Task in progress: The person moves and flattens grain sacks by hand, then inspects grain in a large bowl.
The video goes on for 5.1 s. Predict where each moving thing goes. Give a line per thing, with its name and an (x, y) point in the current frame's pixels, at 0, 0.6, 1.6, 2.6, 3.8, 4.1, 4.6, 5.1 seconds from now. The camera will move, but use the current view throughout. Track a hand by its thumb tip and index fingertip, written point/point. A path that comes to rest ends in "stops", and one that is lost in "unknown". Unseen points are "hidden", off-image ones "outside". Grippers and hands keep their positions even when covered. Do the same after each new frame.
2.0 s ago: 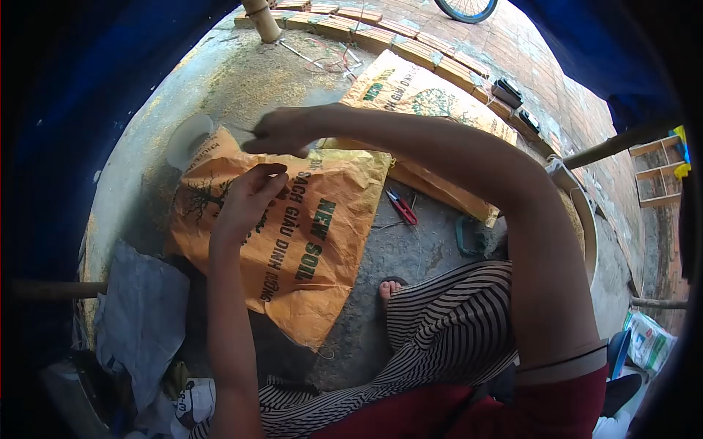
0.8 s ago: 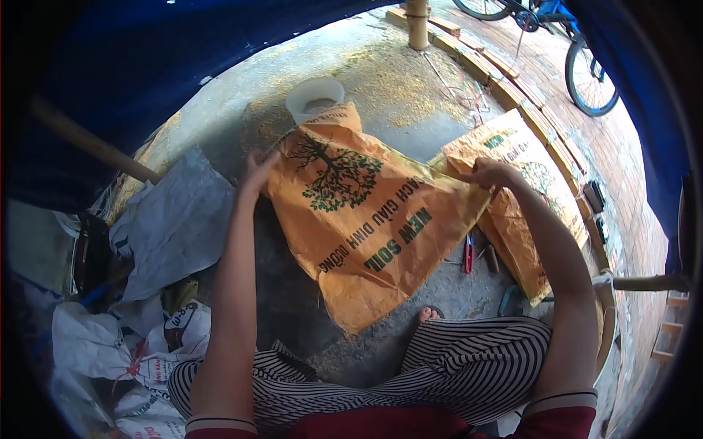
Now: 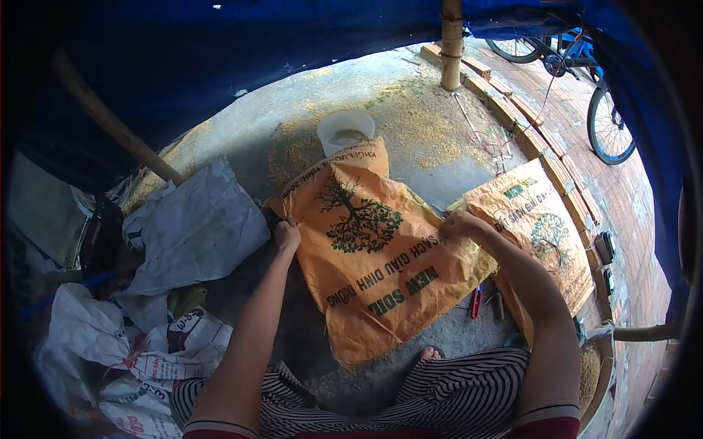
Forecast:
orange sack with green tree print: (373, 252) (354, 226) (339, 219) (338, 227) (340, 227) (334, 230) (335, 230) (332, 220)
left hand: (291, 212)/(290, 226) (233, 228)/(250, 241) (276, 237)/(290, 246) (251, 222)/(225, 220) (317, 233)/(299, 209) (240, 236)/(236, 245) (265, 259)/(274, 259) (271, 222)/(277, 215)
right hand: (441, 228)/(445, 230) (412, 108)/(411, 105) (369, 242)/(371, 237) (439, 226)/(444, 226) (444, 233)/(448, 228) (420, 220)/(417, 210) (415, 223)/(414, 217) (432, 220)/(433, 214)

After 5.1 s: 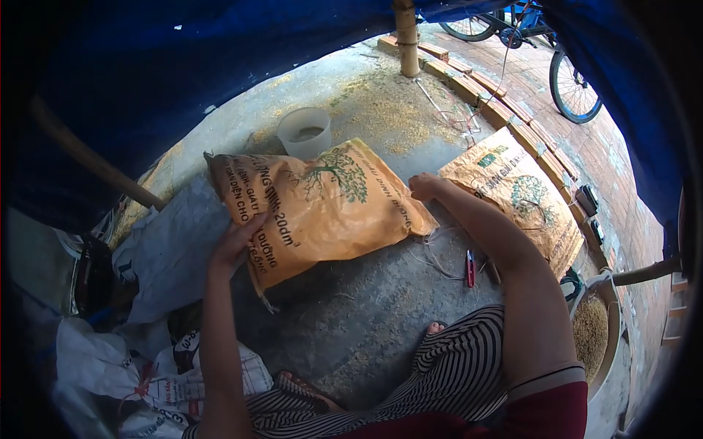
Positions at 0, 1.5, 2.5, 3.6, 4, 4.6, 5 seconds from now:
orange sack with green tree print: (319, 209) (309, 222) (322, 214) (320, 223) (317, 226) (314, 220) (320, 220)
left hand: (262, 215)/(266, 209) (310, 219)/(290, 192) (269, 213)/(248, 198) (239, 261)/(247, 262) (300, 225)/(270, 204) (316, 231)/(291, 204) (318, 231)/(292, 204)
right hand: (413, 197)/(413, 192) (347, 205)/(342, 179) (367, 173)/(375, 157) (392, 176)/(398, 175) (349, 232)/(337, 194) unknown

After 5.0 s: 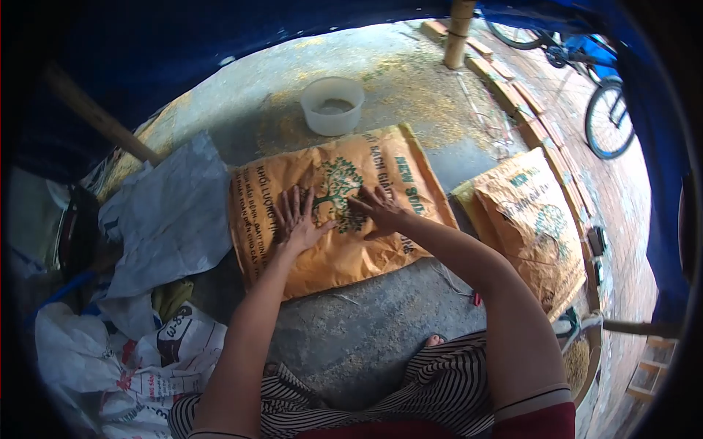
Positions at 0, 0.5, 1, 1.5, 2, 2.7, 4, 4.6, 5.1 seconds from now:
orange sack with green tree print: (338, 211) (337, 215) (340, 216) (341, 214) (341, 210) (343, 212) (346, 209) (343, 217) (360, 224)
left hand: (334, 223)/(308, 187) (250, 225)/(228, 231) (259, 230)/(259, 232) (265, 232)/(267, 233) (263, 214)/(266, 215) (289, 193)/(287, 187) (340, 256)/(318, 210) (307, 220)/(290, 196) (347, 209)/(341, 194)
right hand: (370, 243)/(349, 198) (380, 236)/(383, 226) (417, 217)/(420, 212) (413, 222)/(416, 215) (419, 222)/(420, 215) (420, 222)/(422, 215) (359, 267)/(335, 225) (355, 236)/(346, 213) (461, 235)/(462, 219)

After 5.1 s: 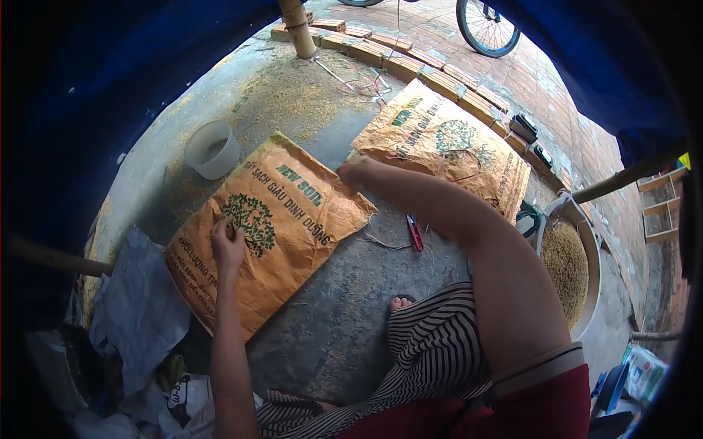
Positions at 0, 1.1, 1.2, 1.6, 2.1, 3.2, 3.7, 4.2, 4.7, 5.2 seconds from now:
orange sack with green tree print: (264, 236) (268, 232) (268, 231) (265, 234) (256, 243) (245, 229) (270, 147) (425, 113) (449, 165) (449, 165)
pink plastic string: hidden (430, 274) (426, 277) (451, 247) stops
left hand: (240, 230)/(232, 221) (354, 229)/(349, 216) (365, 238)/(360, 225) (356, 248)/(352, 234) (188, 276)/(168, 279) (173, 257)/(172, 257) (132, 136)/(130, 151) (342, 9)/(327, 16) (325, 67)/(314, 37) (179, 162)/(164, 144)
right hand: (355, 197)/(351, 183) (412, 258)/(418, 260) (403, 260)/(412, 260) (383, 209)/(388, 209) (327, 204)/(333, 182) (292, 178)/(295, 179) (379, 79)/(378, 84) (553, 122)/(542, 121) (524, 141)/(522, 134) (327, 92)/(322, 79)

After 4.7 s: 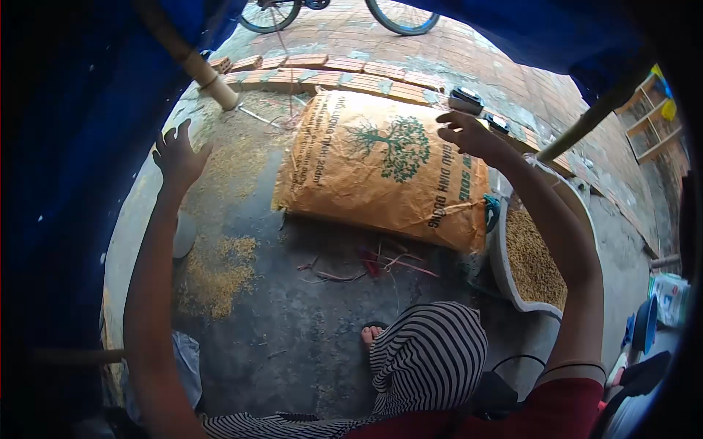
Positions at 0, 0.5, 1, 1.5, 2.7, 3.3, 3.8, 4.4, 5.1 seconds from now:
orange sack with green tree print: (384, 165) (384, 165) (370, 166) (377, 158) (343, 172) stops
plain white woven sack: (176, 373) (176, 373) (176, 373) (176, 373) (176, 373) (176, 373) (176, 373) (149, 387) (121, 349)
left hand: (207, 147)/(187, 121) (135, 268)/(119, 256) (193, 285)/(185, 273) (293, 262)/(287, 243) (224, 302)/(220, 284) (144, 374)/(142, 366) (205, 415)/(198, 410) (167, 385)/(162, 381) (131, 410)/(118, 397)
right hand: (438, 132)/(438, 122) (176, 210)/(180, 187) (291, 236)/(267, 202) (373, 200)/(358, 170) (255, 213)/(239, 191) (149, 312)/(133, 298) (172, 339)/(161, 325) (168, 348)/(156, 340) (110, 322)/(107, 308)

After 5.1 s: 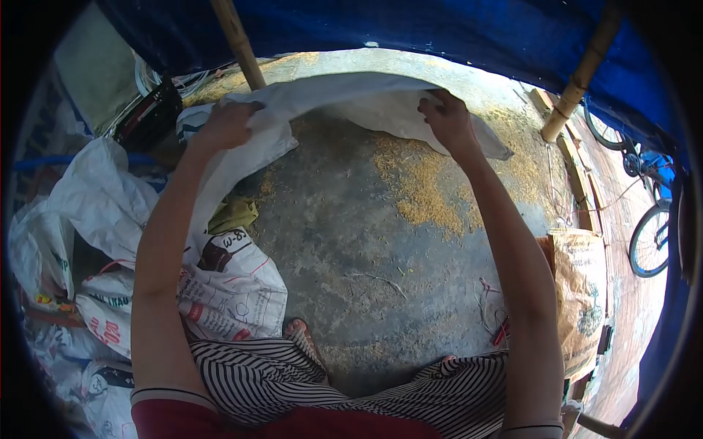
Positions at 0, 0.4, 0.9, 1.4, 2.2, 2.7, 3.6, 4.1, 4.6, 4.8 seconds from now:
plain white woven sack: (341, 104) (333, 71) (395, 89) (427, 92) (392, 146) (356, 205) (276, 149) (245, 128) (292, 81) (312, 160)
left hand: (251, 132)/(259, 107) outside outside outside (222, 116)/(237, 106) (380, 288)/(393, 245) unknown
right hand: (423, 102)/(426, 92) (429, 94)/(439, 62) (495, 81)/(507, 57) (542, 75)/(531, 60) (559, 207)/(542, 214) (415, 255)/(406, 255) unknown

